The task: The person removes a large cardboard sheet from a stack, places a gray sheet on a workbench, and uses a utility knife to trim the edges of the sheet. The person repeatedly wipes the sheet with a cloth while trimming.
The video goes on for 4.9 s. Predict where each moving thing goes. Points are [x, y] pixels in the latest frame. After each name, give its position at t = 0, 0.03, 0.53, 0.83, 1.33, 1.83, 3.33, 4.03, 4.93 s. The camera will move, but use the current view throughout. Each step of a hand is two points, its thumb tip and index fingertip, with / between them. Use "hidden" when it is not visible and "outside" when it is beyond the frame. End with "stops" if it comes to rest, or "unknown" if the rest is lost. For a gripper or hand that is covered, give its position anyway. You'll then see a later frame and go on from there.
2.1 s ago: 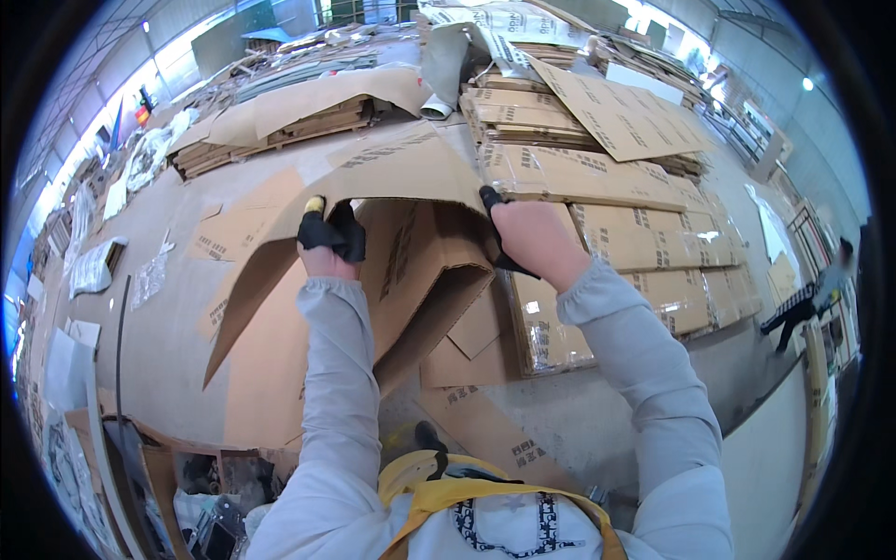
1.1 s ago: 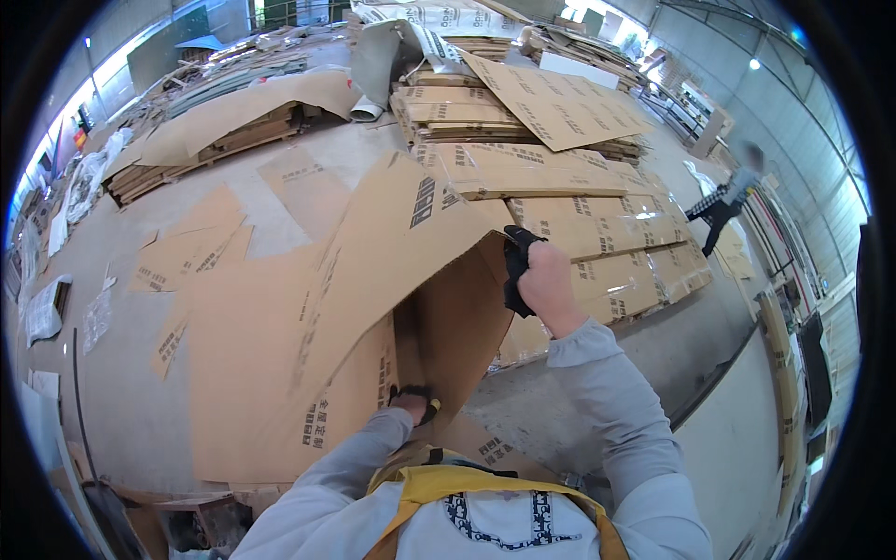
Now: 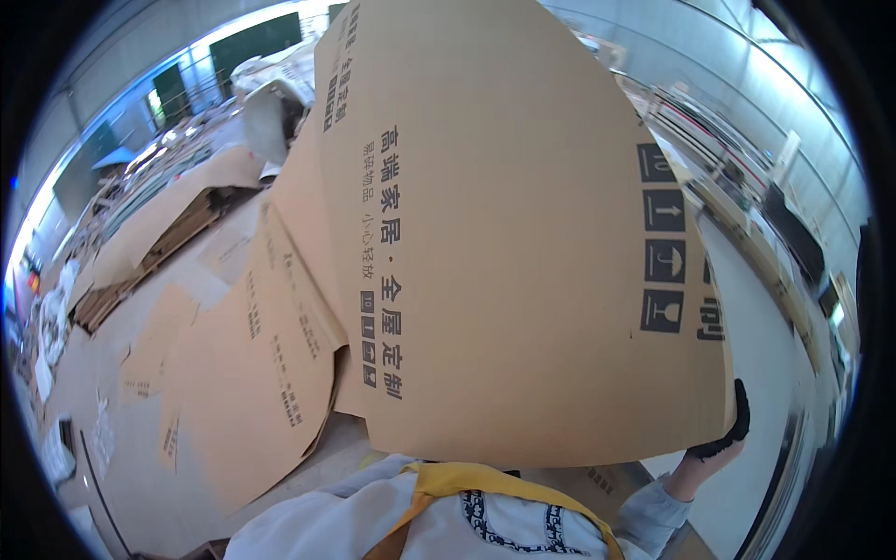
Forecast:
large printed cardboard sheet: [504, 252] [519, 253] [615, 321] [590, 291] [623, 337] [619, 394] [695, 499] [638, 406] [640, 405]
left hand: [412, 453]/[408, 447] [414, 452]/[410, 446] [425, 434]/[432, 425] [426, 424]/[437, 416] [436, 459]/[466, 460] [449, 467]/[478, 468] [458, 470]/[483, 463] [507, 508]/[529, 502] outside/[585, 549]
right hand: [732, 403]/[737, 379] [732, 417]/[739, 395] outside outside outside outside outside outside outside

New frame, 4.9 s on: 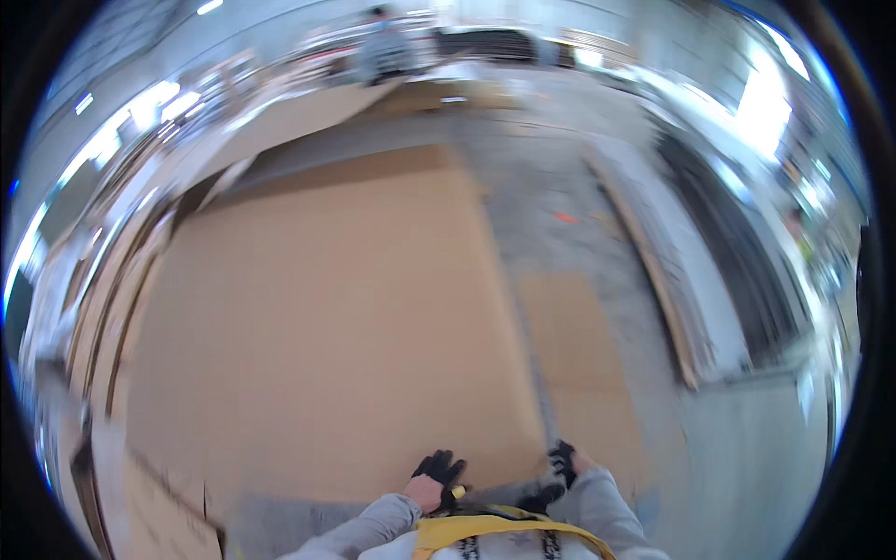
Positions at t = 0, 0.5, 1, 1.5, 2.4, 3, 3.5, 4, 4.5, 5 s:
large printed cardboard sheet: [329, 329] [429, 256] [246, 304] stops
large gray panel: [791, 255] [791, 255] [791, 255] [791, 255] [791, 255] [792, 287] [783, 285] [778, 283] [792, 278] [805, 308]
small narrow gray panel: hidden [803, 285] [803, 285] [803, 285] [803, 285] [803, 285] [799, 290] [796, 295] [810, 283] [821, 310]
left hand: [462, 492]/[471, 465] [487, 437]/[482, 423] [644, 380]/[641, 377] [770, 380]/[771, 382] [773, 391]/[770, 386] [788, 335]/[786, 332] [780, 338]/[777, 337] [775, 341]/[770, 340] [780, 323]/[778, 326] [801, 359]/[800, 360]
right hand: [571, 443]/[562, 447] [720, 460]/[714, 452] [755, 423]/[749, 418] [794, 457]/[791, 453] [822, 360]/[819, 357] [813, 323]/[813, 327] [805, 335]/[804, 336] [797, 344]/[795, 347] [817, 322]/[816, 324] [824, 348]/[821, 349]

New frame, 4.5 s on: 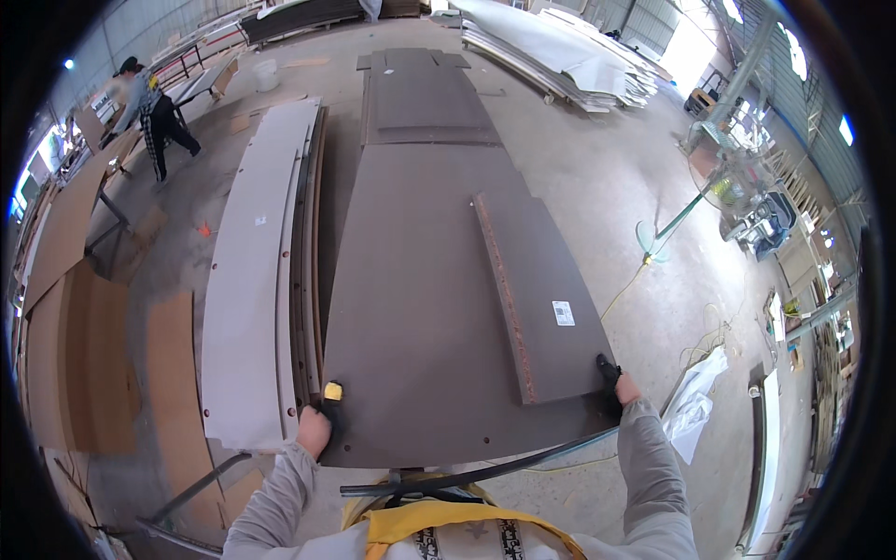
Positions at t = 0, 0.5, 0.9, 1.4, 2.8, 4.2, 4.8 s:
large gray panel: [441, 287] [457, 396] [501, 491] [490, 518] [407, 457] [60, 435] [59, 426]
small narrow gray panel: [546, 291] [574, 395] [603, 496] [594, 519] [564, 455] [64, 416] [50, 402]
left hand: [324, 411]/[324, 413] [346, 518]/[351, 516] outside outside [332, 504]/[331, 502] unknown
right hand: [602, 380]/[603, 380] [620, 441]/[616, 440] [630, 504]/[624, 502] [632, 476]/[634, 470] [607, 362]/[606, 361] [71, 345]/[74, 339] [57, 357]/[60, 356]

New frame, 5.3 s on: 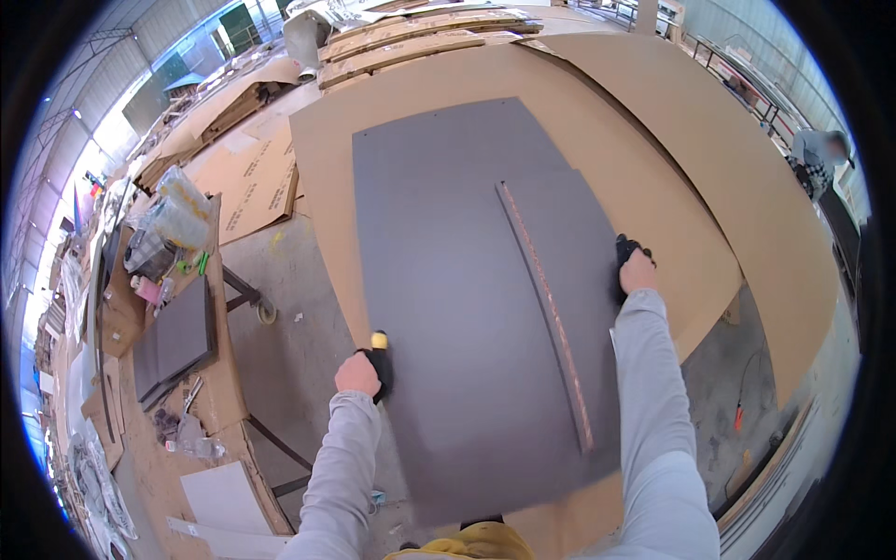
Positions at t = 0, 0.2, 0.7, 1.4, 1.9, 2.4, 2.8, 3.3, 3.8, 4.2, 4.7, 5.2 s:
large gray panel: [476, 287] [541, 288] stops
small narrow gray panel: [581, 294] [495, 181] [495, 181] [495, 181] [495, 181] [495, 181] [495, 181] [495, 181] [583, 257] [593, 255] [576, 249] [476, 242]
gray-purple cloth: [167, 424] [167, 424] [167, 424] [167, 424] [176, 436] [123, 374] [260, 172] [450, 91] [600, 200] [629, 369] [536, 145] [426, 149]
metal utility knife: [192, 393] [192, 393] [192, 393] [192, 393] [187, 400] [204, 346] [361, 190] [584, 310] [625, 415] [627, 454] [609, 367] [513, 395]
left hand: [370, 369]/[363, 358] [388, 404]/[383, 380] [326, 396]/[334, 400] [213, 405]/[218, 408] [191, 448]/[195, 453] [132, 375]/[134, 380] [221, 169]/[236, 171] [455, 96]/[468, 106] [580, 243]/[591, 237] [589, 386]/[592, 384] [513, 165]/[512, 157] [414, 156]/[420, 151]
right hand: [624, 264]/[626, 262] [594, 275]/[600, 275] [447, 330]/[433, 300] [242, 268]/[244, 266] [206, 403]/[210, 403] [220, 355]/[225, 355] [360, 215]/[361, 208] [562, 326]/[581, 322] [599, 424]/[601, 430] [599, 445]/[606, 440] [585, 380]/[591, 378] [496, 398]/[492, 404]

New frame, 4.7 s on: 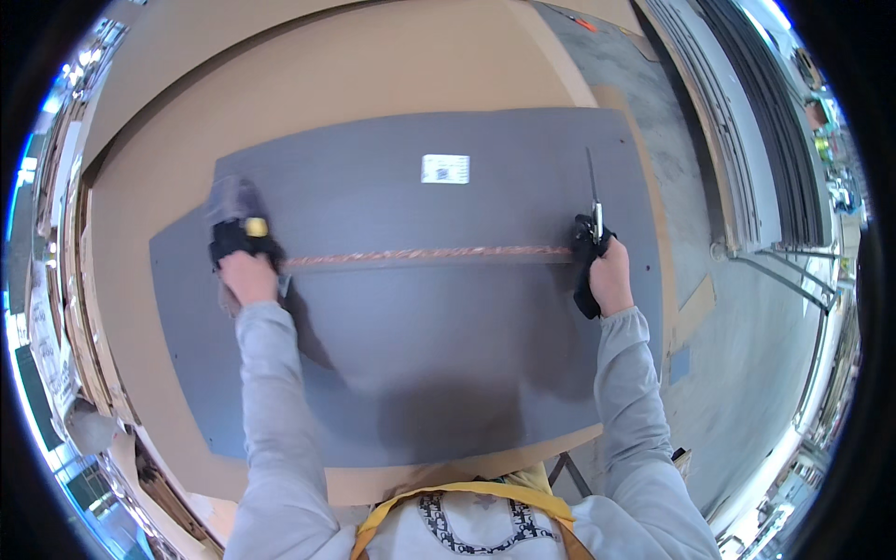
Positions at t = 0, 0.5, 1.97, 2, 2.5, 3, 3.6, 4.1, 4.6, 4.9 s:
small narrow gray panel: [406, 189] [375, 333] [409, 392] [409, 393] [398, 380] [399, 371] [399, 375] [401, 366] [386, 354] [369, 350]
gray-purple cloth: [238, 217] [231, 372] [376, 440] [376, 439] [387, 402] [381, 376] [383, 377] [382, 370] [322, 390] [243, 417]
metal utility knife: [598, 217] [588, 331] [542, 418] [540, 410] [519, 407] [502, 342] [496, 311] [525, 419] [487, 420] [437, 430]
left hand: [261, 250]/[248, 248] [241, 378]/[233, 369] [362, 457]/[346, 428] [369, 455]/[352, 426] [374, 410]/[364, 387] [370, 405]/[355, 394] [370, 407]/[362, 405] [364, 405]/[355, 407] [304, 414]/[300, 411] [243, 423]/[235, 411]
right hand: [592, 243]/[587, 229] [576, 343]/[576, 342] [544, 442]/[546, 437] [547, 439]/[549, 435] [547, 436]/[549, 435] [551, 362]/[547, 359] [545, 328]/[537, 321] [536, 450]/[537, 440] [509, 448]/[513, 445] [452, 456]/[454, 452]

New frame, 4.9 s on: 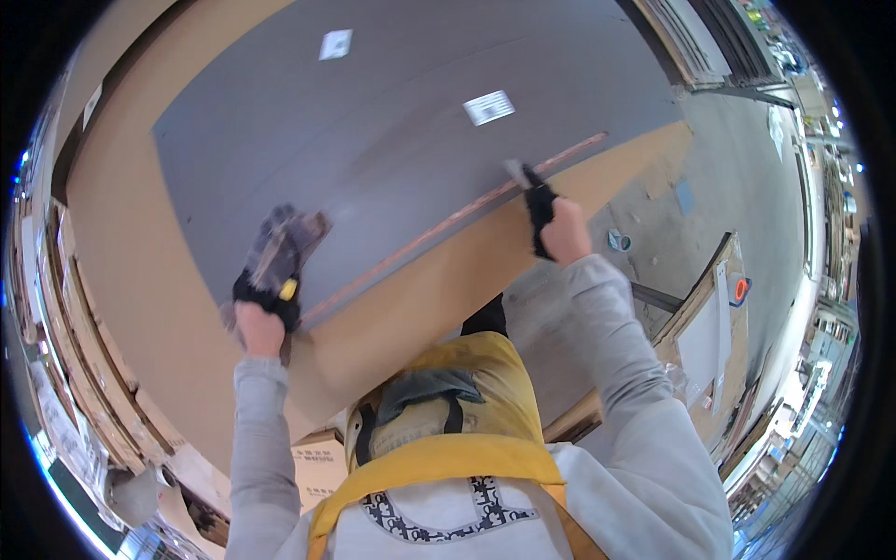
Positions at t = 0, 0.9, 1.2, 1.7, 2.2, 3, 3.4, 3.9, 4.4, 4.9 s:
small narrow gray panel: [413, 154] [429, 142] [429, 142] [429, 142] [414, 167] [424, 160] [427, 148] [427, 148] [432, 154] [414, 176]
gray-purple cloth: [283, 249] [423, 196] [561, 109] [394, 171] [293, 168] [327, 144] [335, 250] [570, 105] [338, 103] [229, 212]
metal utility knife: [521, 176] [476, 416] [542, 367] [588, 174] [595, 169] [326, 355] [484, 435] [574, 371] [592, 163] [541, 54]
left hand: [279, 296]/[267, 283] [415, 257]/[409, 255] [558, 164]/[554, 164] [382, 229]/[400, 190] [302, 249]/[296, 199] [337, 207]/[330, 202] [315, 324]/[345, 301] [559, 157]/[555, 154] [341, 170]/[338, 162] [263, 263]/[254, 261]
right hand: [544, 217]/[544, 213] [486, 440]/[486, 432] [545, 367]/[539, 358] [589, 186]/[587, 174] [592, 181]/[585, 169] [345, 378]/[343, 371] [483, 436]/[487, 444] [576, 352]/[562, 356] [582, 187]/[576, 182] [547, 72]/[549, 79]

